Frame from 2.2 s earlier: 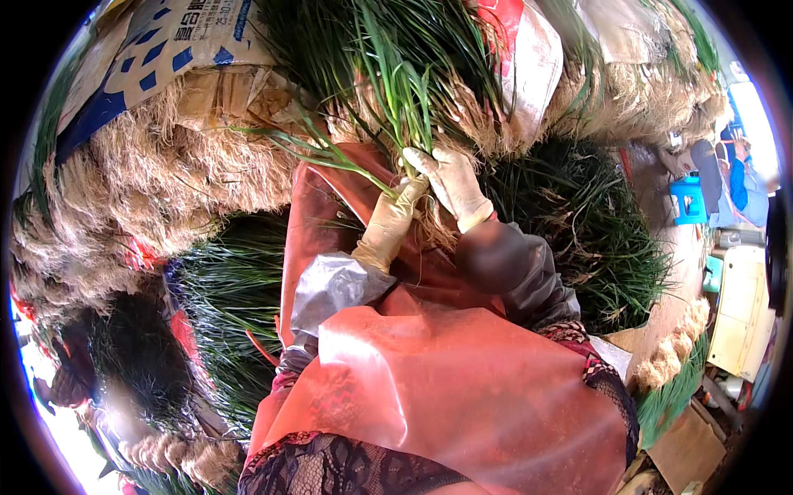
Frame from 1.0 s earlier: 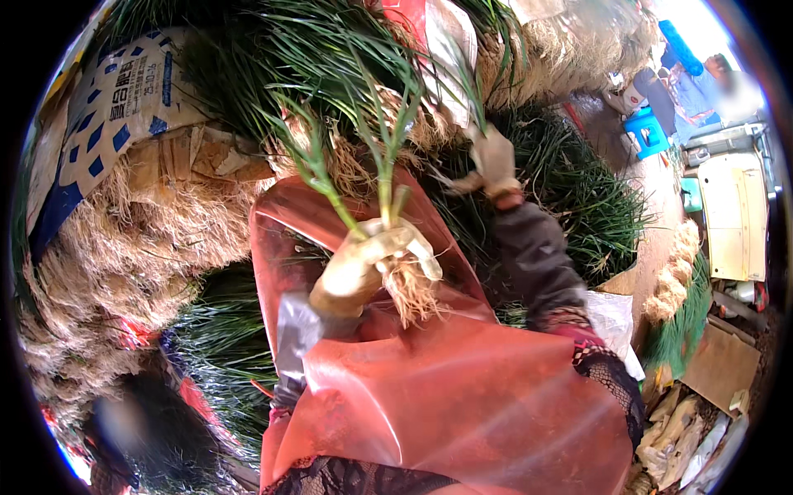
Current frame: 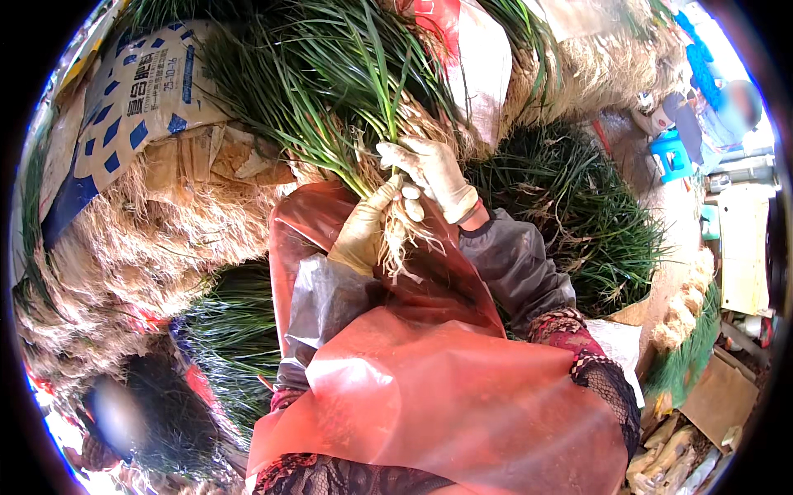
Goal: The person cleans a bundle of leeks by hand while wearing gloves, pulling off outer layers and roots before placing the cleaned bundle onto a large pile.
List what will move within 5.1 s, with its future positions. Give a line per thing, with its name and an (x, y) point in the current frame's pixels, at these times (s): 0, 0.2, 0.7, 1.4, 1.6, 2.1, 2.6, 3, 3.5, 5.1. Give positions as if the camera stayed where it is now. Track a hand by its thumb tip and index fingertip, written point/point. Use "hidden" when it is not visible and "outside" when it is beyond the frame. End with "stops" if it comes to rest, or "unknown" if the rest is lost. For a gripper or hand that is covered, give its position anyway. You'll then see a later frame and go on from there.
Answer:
bunch of green leeks: (378, 179) (373, 181) (317, 158) (202, 83) (268, 103) (364, 178) (342, 193) (316, 175) (352, 178) (353, 205)
left hand: (389, 181)/(410, 186) (381, 192)/(400, 192) (367, 180)/(382, 208) (253, 55)/(288, 37) (316, 96)/(338, 104) (400, 189)/(412, 197) (378, 197)/(396, 211) (363, 178)/(384, 180) (384, 193)/(392, 198) (391, 208)/(408, 215)
right hand: (391, 149)/(380, 150) (390, 170)/(375, 170) (438, 98)/(450, 92) (542, 192)/(535, 185) (468, 147)/(479, 140) (391, 163)/(386, 166) (442, 170)/(447, 169) (419, 122)/(424, 126) (401, 175)/(406, 170) (393, 173)/(403, 168)

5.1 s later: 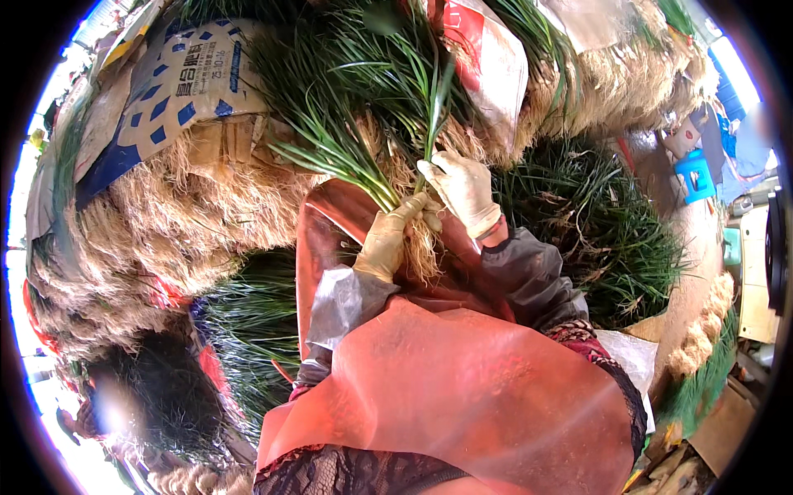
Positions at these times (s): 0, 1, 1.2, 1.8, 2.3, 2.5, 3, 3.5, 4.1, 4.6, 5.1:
bunch of green leeks: (383, 192) (346, 187) (360, 176) (388, 159) (356, 157) (346, 160) (377, 176) (370, 193) (384, 198) (390, 201) (392, 206)
left hand: (418, 197)/(433, 205) (365, 192)/(389, 206) (395, 174)/(409, 189) (406, 179)/(422, 185) (384, 159)/(414, 159) (376, 162)/(401, 159) (416, 184)/(426, 180) (411, 199)/(424, 194) (419, 202)/(430, 206) (419, 210)/(437, 212) (411, 216)/(432, 220)
right hand: (421, 165)/(431, 162) (507, 220)/(515, 223) (455, 165)/(479, 159) (454, 127)/(459, 132) (460, 56)/(462, 55) (462, 50)/(461, 55) (428, 163)/(419, 149) (533, 164)/(536, 159) (424, 160)/(432, 161) (455, 158)/(444, 167) (422, 180)/(408, 177)

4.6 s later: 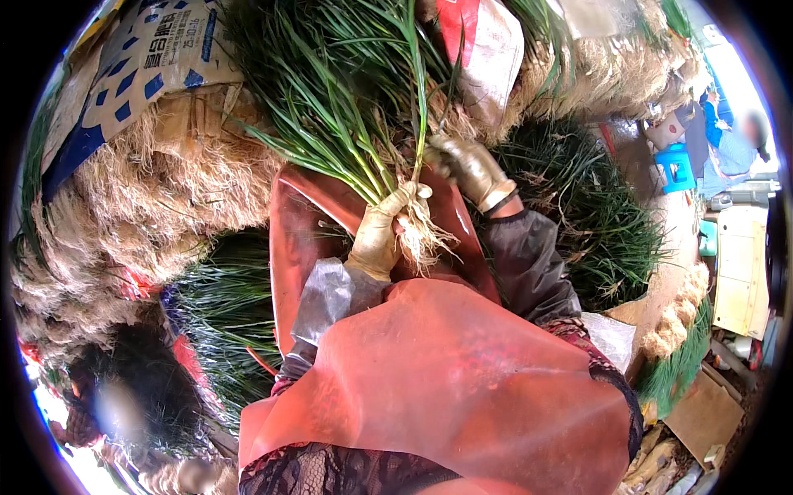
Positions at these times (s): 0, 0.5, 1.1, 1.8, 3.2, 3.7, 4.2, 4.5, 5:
bunch of green leeks: (377, 177) (377, 182) (303, 41) (375, 139) (344, 127) (376, 151) (370, 155) (361, 126) (377, 146)
left hand: (408, 187)/(427, 191) (399, 194)/(422, 199) (334, 35)/(361, 45) (408, 150)/(416, 149) (380, 135)/(391, 138) (408, 163)/(422, 160) (401, 169)/(418, 173) (384, 139)/(393, 135) (410, 159)/(418, 154)
right hand: (447, 134)/(432, 143) (411, 155)/(395, 151) (476, 151)/(487, 153) (460, 112)/(448, 98) (465, 116)/(469, 122) (430, 140)/(413, 136) (457, 155)/(464, 156) (461, 111)/(465, 109) (416, 142)/(403, 138)

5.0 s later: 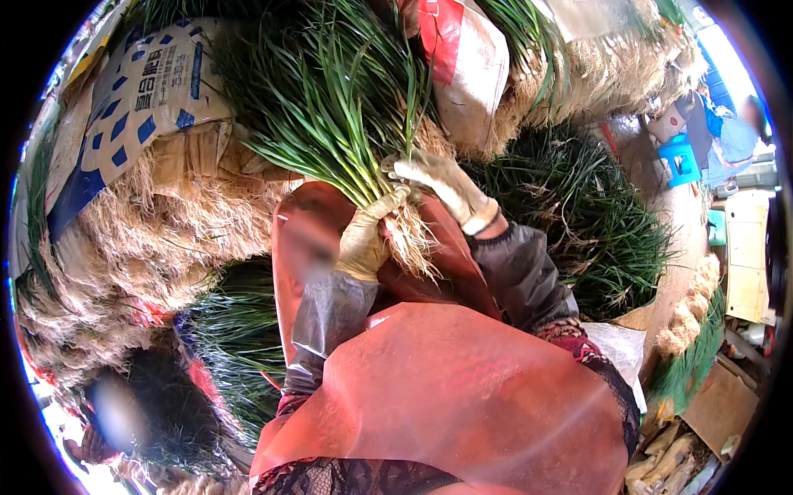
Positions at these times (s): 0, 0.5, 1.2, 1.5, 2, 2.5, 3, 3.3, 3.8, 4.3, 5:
bunch of green leeks: (367, 179) (366, 179) (322, 181) (362, 184) (360, 189) (343, 202) (316, 204) (329, 189) (351, 190) (374, 187) (370, 194)
left hand: (400, 191)/(408, 184) (401, 193)/(408, 191) (357, 188)/(369, 172) (399, 189)/(405, 184) (388, 200)/(401, 193) (373, 217)/(385, 206) (355, 211)/(363, 197) (354, 199)/(366, 187) (380, 194)/(402, 184) (404, 192)/(417, 190) (397, 205)/(409, 190)
right hand: (405, 172)/(393, 168) (421, 147)/(427, 144) (429, 120)/(419, 125) (419, 157)/(417, 155) (453, 145)/(444, 145) (530, 173)/(534, 178) (518, 148)/(520, 142) (410, 114)/(425, 93) (453, 117)/(453, 124) (429, 155)/(409, 161) (431, 172)/(433, 167)

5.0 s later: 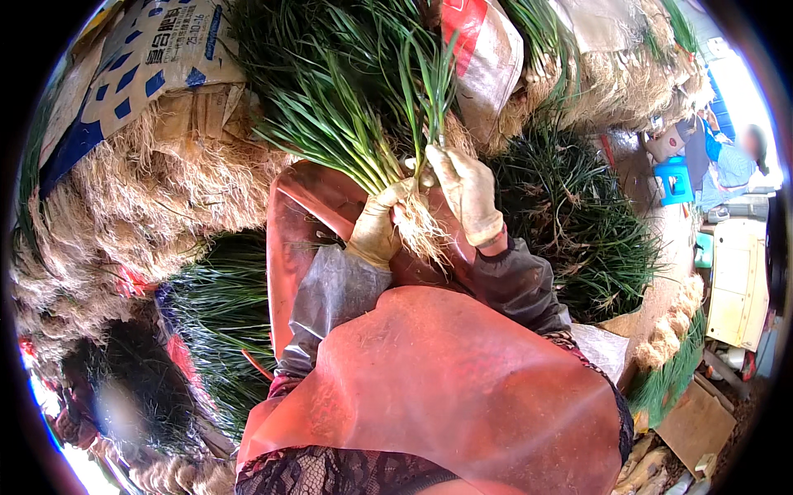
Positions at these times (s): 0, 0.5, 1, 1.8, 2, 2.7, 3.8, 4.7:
bunch of green leeks: (379, 171) (377, 172) (383, 174) (381, 177) (399, 186) (388, 189) (384, 164) (376, 170)
left hand: (407, 184)/(418, 171) (400, 187)/(417, 184) (417, 190)/(422, 190) (401, 195)/(422, 190) (421, 210)/(437, 209) (407, 200)/(427, 209) (410, 177)/(427, 173) (399, 183)/(414, 185)
right hand: (442, 156)/(443, 152) (428, 156)/(442, 96) (433, 141)/(449, 122) (418, 152)/(398, 150) (423, 137)/(418, 140) (414, 165)/(413, 181) (449, 165)/(447, 149) (431, 159)/(414, 154)

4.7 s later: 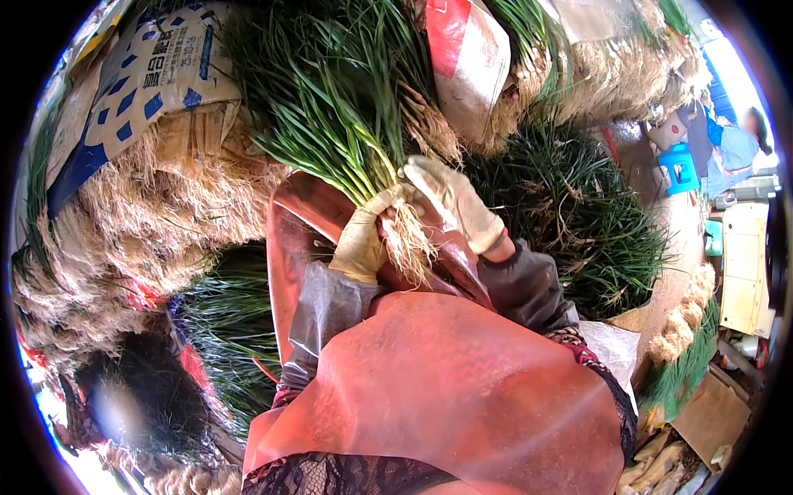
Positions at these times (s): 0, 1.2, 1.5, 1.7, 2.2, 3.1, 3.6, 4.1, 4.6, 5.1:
bunch of green leeks: (372, 177) (361, 181) (247, 93) (258, 76) (362, 171) (371, 177) (329, 175) (313, 178) (379, 162) (363, 170)
left hand: (395, 189)/(410, 190) (373, 199)/(387, 200) (254, 118)/(280, 99) (280, 75)/(303, 61) (374, 186)/(393, 179) (398, 190)/(404, 187) (346, 192)/(363, 176) (340, 193)/(351, 174) (393, 174)/(414, 166) (384, 185)/(405, 176)
right hand: (425, 163)/(410, 159) (410, 137)/(408, 138) (466, 197)/(479, 194) (422, 108)/(433, 102) (427, 163)/(414, 158) (407, 144)/(410, 150) (457, 136)/(462, 137) (434, 73)/(442, 78) (417, 139)/(403, 151) (485, 152)/(499, 122)

